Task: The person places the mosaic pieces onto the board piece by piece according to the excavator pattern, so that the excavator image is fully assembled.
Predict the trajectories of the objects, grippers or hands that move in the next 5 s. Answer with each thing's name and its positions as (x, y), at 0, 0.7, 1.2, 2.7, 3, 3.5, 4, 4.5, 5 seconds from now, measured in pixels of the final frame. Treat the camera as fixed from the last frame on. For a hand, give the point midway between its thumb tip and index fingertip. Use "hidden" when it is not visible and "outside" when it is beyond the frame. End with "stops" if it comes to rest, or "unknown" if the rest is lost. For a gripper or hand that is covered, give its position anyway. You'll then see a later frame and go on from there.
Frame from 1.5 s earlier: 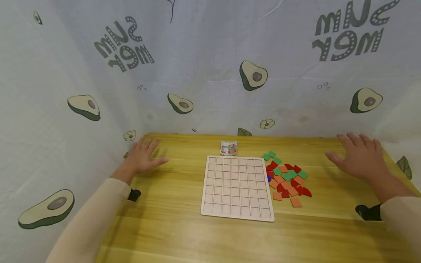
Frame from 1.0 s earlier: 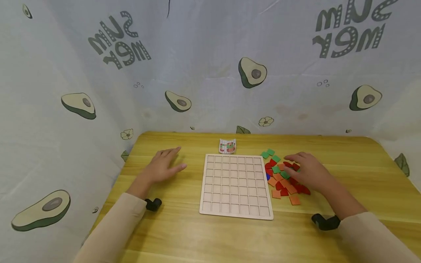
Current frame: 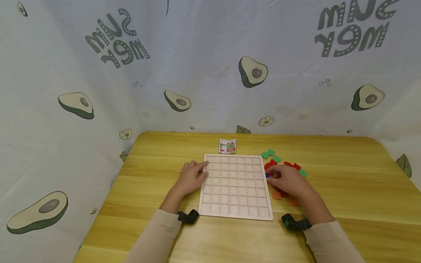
right hand: (275, 180) (276, 179) (275, 178) (271, 172) (284, 166) (290, 172) (290, 179) (291, 178) (288, 183)

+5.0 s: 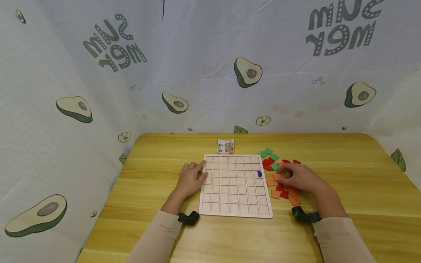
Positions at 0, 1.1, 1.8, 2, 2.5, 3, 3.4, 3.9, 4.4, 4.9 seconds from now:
orange square tile: (277, 177) (259, 181) stops
red quarter-circle tile: (265, 163) (265, 163) (265, 163) (265, 163) (265, 163) (269, 167) (273, 168) (274, 167) (260, 187) (259, 190)
right hand: (285, 180) (268, 184) (274, 177) (279, 173) (276, 168) (279, 165) (283, 170) (281, 172) (269, 191) (270, 194)

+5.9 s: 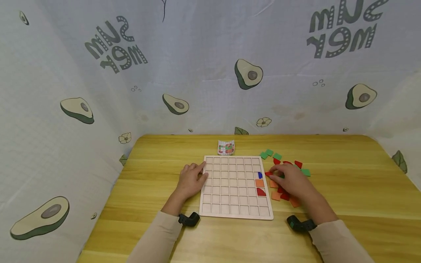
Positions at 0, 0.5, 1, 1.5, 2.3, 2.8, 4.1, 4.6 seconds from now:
red quarter-circle tile: (268, 174) (273, 176) (270, 182) (262, 199) stops
orange square tile: (276, 196) (276, 196) (276, 196) hidden hidden (276, 196) (253, 200) (253, 200)
right hand: (278, 178) (278, 178) (274, 186) (270, 201) (274, 196) (285, 201) (262, 204) (281, 193)

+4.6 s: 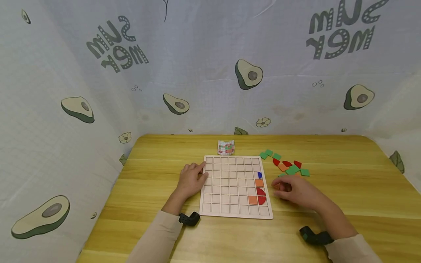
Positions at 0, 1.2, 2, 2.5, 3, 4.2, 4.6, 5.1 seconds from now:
orange square tile: hidden (284, 185) (270, 187) (253, 190) stops
right hand: (281, 192) (293, 189) (278, 191) (261, 194) (262, 193) (281, 180) (291, 179) (289, 180)

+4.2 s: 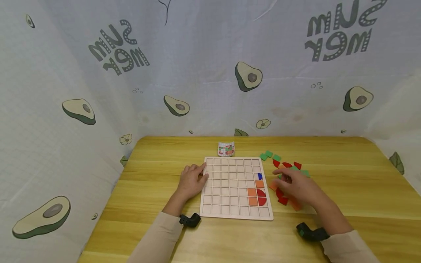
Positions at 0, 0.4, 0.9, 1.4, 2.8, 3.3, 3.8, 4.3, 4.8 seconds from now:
green square tile: (281, 176) (283, 177) (280, 177) (258, 180) (251, 184) stops
green square tile: hidden hidden hidden hidden (290, 172) (290, 174) (286, 177) (260, 176) (250, 176)
right hand: (281, 181) (291, 180) (289, 181) (268, 184) (295, 176) (300, 177) (296, 181) (269, 179) (259, 177)

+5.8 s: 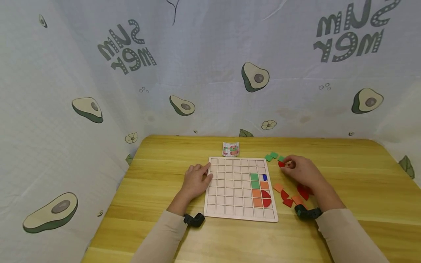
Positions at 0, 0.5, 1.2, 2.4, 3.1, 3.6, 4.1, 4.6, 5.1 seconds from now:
red quarter-circle tile: (282, 164) (282, 164) (277, 166) (272, 169) (253, 169) stops
right hand: (290, 168) (291, 168) (284, 168) (279, 172) (261, 172) (261, 172) (264, 172) (283, 163) (298, 172)

